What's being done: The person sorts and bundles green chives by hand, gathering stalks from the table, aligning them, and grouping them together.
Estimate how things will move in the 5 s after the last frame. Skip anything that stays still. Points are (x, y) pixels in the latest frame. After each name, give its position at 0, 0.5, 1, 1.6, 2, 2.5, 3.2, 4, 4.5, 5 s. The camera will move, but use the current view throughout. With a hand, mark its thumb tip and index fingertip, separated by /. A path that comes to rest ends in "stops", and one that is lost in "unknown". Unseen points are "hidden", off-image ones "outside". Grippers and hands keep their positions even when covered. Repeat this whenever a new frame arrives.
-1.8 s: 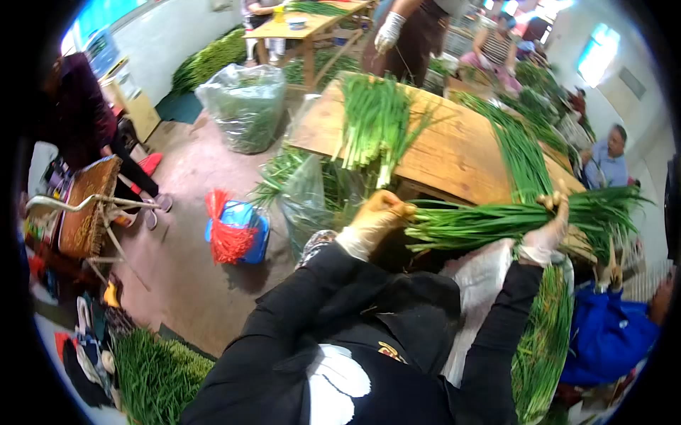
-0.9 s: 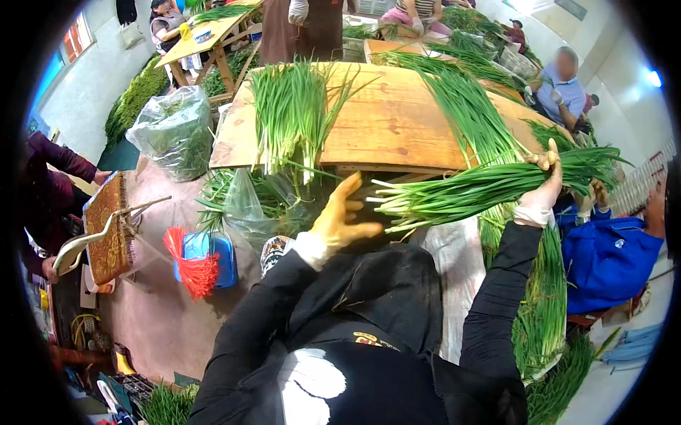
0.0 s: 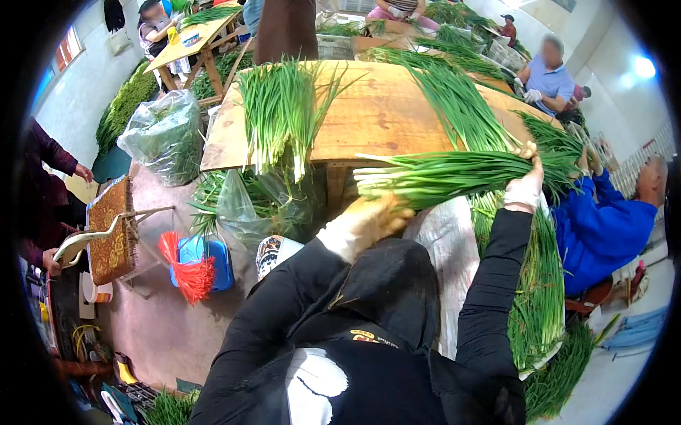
bunch of green chives: (473, 175) (499, 173) (483, 171) (466, 168) (462, 171) (466, 177) (463, 176) (486, 164) (483, 164) (507, 155)
left hand: (389, 197)/(399, 194) (291, 218)/(295, 226) (381, 198)/(372, 194) (383, 208)/(372, 168) (371, 195)/(371, 178) (358, 196)/(364, 193) (359, 199)/(369, 189) (383, 222)/(385, 177) (385, 203)/(398, 200) (324, 253)/(315, 239)
right hand: (538, 148)/(533, 148) (553, 148)/(548, 142) (533, 136)/(528, 128) (528, 132)/(525, 136) (527, 135)/(521, 124) (526, 134)/(518, 119) (524, 132)/(515, 118) (561, 131)/(555, 128) (544, 125)/(536, 118) (542, 108)/(535, 106)

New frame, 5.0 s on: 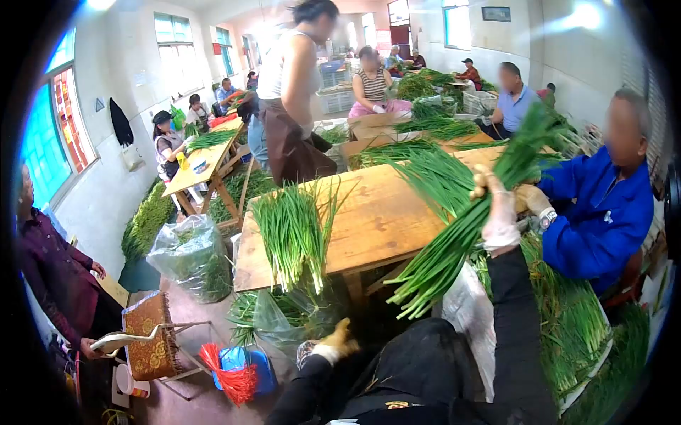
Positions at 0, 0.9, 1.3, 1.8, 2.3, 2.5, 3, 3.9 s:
bunch of green chives: (470, 225) (370, 309) (385, 321) (366, 319) (355, 321) (369, 318) (361, 308) (324, 302)
left hand: (356, 347)/(346, 337) (377, 312)/(388, 303) (380, 357)/(387, 335) (358, 351)/(367, 344) (350, 351)/(345, 338) (354, 357)/(348, 340) (340, 354)/(335, 327) (318, 344)/(305, 328)
right hand: (487, 170)/(482, 171) (368, 365)/(349, 362) (421, 295)/(403, 278) (398, 295)/(399, 291) (457, 262)/(455, 257) (404, 284)/(400, 281) (457, 259)/(446, 269) (386, 258)/(388, 258)

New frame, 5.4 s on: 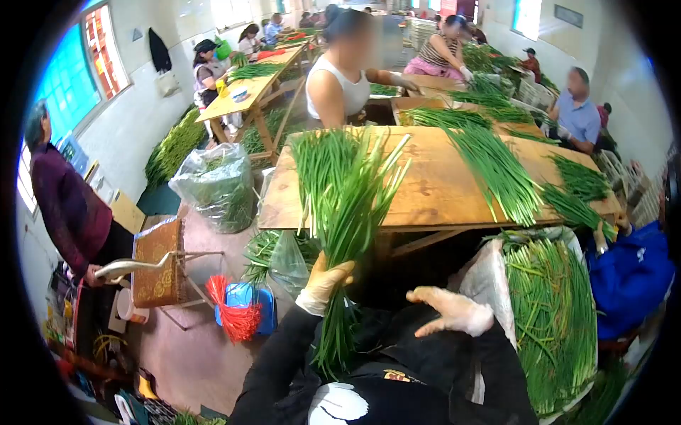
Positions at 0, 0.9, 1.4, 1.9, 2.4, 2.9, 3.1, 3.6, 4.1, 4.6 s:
bunch of green chives: (346, 234) (381, 245) (373, 236) (387, 241) (387, 259) (403, 249) (397, 246) (389, 269) (375, 238) (446, 169)
left hand: (350, 268)/(343, 247) (379, 293)/(374, 267) (376, 280)/(370, 261) (376, 285)/(369, 256) (357, 300)/(359, 267) (379, 287)/(385, 261) (361, 284)/(374, 254) (341, 292)/(362, 282) (382, 226)/(410, 215) (406, 168)/(416, 123)
right hand: (419, 322)/(415, 296) (417, 206)/(416, 207) (438, 258)/(435, 229) (438, 216)/(432, 218) (541, 191)/(528, 194) (387, 303)/(388, 302) (387, 366)/(388, 362) (517, 246)/(513, 239) (433, 340)/(410, 287) (452, 225)/(450, 224)

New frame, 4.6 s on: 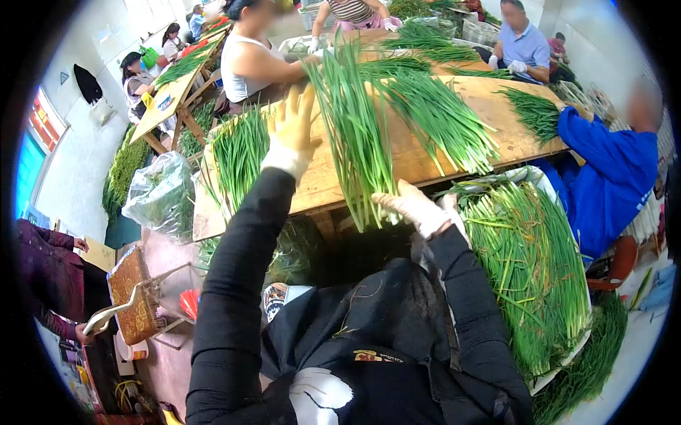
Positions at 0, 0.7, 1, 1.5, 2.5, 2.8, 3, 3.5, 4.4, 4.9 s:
bunch of green chives: (356, 133) (352, 141) (335, 172) (334, 170) (361, 169) (361, 171) (350, 177) (344, 167) (333, 177) (328, 179)
left hand: (315, 140)/(311, 87) (352, 197)/(358, 192) (337, 229)/(349, 223) (340, 224)/(338, 218) (361, 227)/(365, 226) (333, 207)/(356, 214) (361, 218)/(371, 216) (352, 199)/(362, 201) (352, 209)/(362, 209) (354, 219)/(364, 218)
right hand: (375, 199)/(377, 195) (394, 187)/(393, 187) (411, 176)/(422, 165) (350, 226)/(346, 221) (378, 219)/(365, 230) (371, 222)/(365, 228) (361, 236)/(357, 250) (425, 169)/(434, 165) (370, 230)/(369, 236) (362, 226)/(366, 233)

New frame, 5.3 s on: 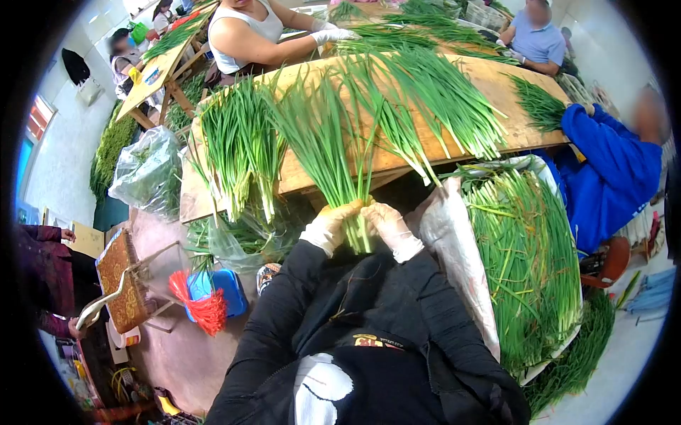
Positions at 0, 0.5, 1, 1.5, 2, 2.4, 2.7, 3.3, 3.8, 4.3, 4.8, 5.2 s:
bunch of green chives: (330, 159) (325, 151) (322, 155) (331, 161) (332, 161) (324, 158) (308, 143) (328, 156) (315, 152) (319, 151) (330, 159) (319, 162)
left hand: (356, 202)/(366, 199) (352, 184)/(361, 186) (352, 189)/(361, 179) (361, 201)/(364, 197) (362, 199)/(367, 196) (344, 194)/(357, 192) (327, 184)/(340, 182) (362, 197)/(363, 193) (353, 205)/(353, 198) (349, 190)/(355, 186) (358, 202)/(359, 204) (342, 209)/(349, 201)
right hand: (362, 213)/(363, 219) (413, 177)/(422, 172) (393, 208)/(384, 219) (373, 221)/(369, 230) (372, 227)/(381, 229) (415, 195)/(431, 187) (432, 155)/(422, 163) (385, 209)/(373, 218) (396, 192)/(392, 197) (385, 194)/(402, 195) (366, 186)/(374, 184) (400, 212)/(393, 212)

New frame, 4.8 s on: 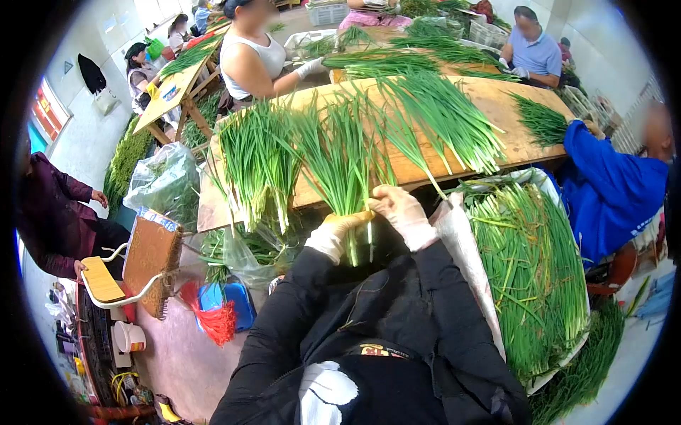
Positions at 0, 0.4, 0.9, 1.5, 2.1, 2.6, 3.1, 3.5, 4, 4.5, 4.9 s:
bunch of green chives: (340, 175) (331, 177) (327, 163) (340, 167) (330, 136) (340, 159) (340, 168) (332, 173) (346, 175) (298, 149) (318, 171)
left hand: (366, 214)/(367, 217) (351, 219)/(358, 213) (331, 186)/(352, 187) (367, 210)/(371, 206) (352, 170)/(357, 166) (360, 195)/(365, 194) (363, 207)/(370, 207) (359, 211)/(364, 204) (368, 214)/(372, 213) (319, 189)/(319, 185) (343, 223)/(336, 212)
right hand: (373, 199)/(380, 197) (403, 221)/(397, 221) (358, 266)/(364, 265) (378, 218)/(382, 226) (435, 213)/(440, 210) (395, 231)/(386, 241) (399, 235)/(397, 236) (398, 225)/(381, 233) (378, 222)/(377, 232) (373, 198)/(368, 203) (342, 195)/(348, 187)

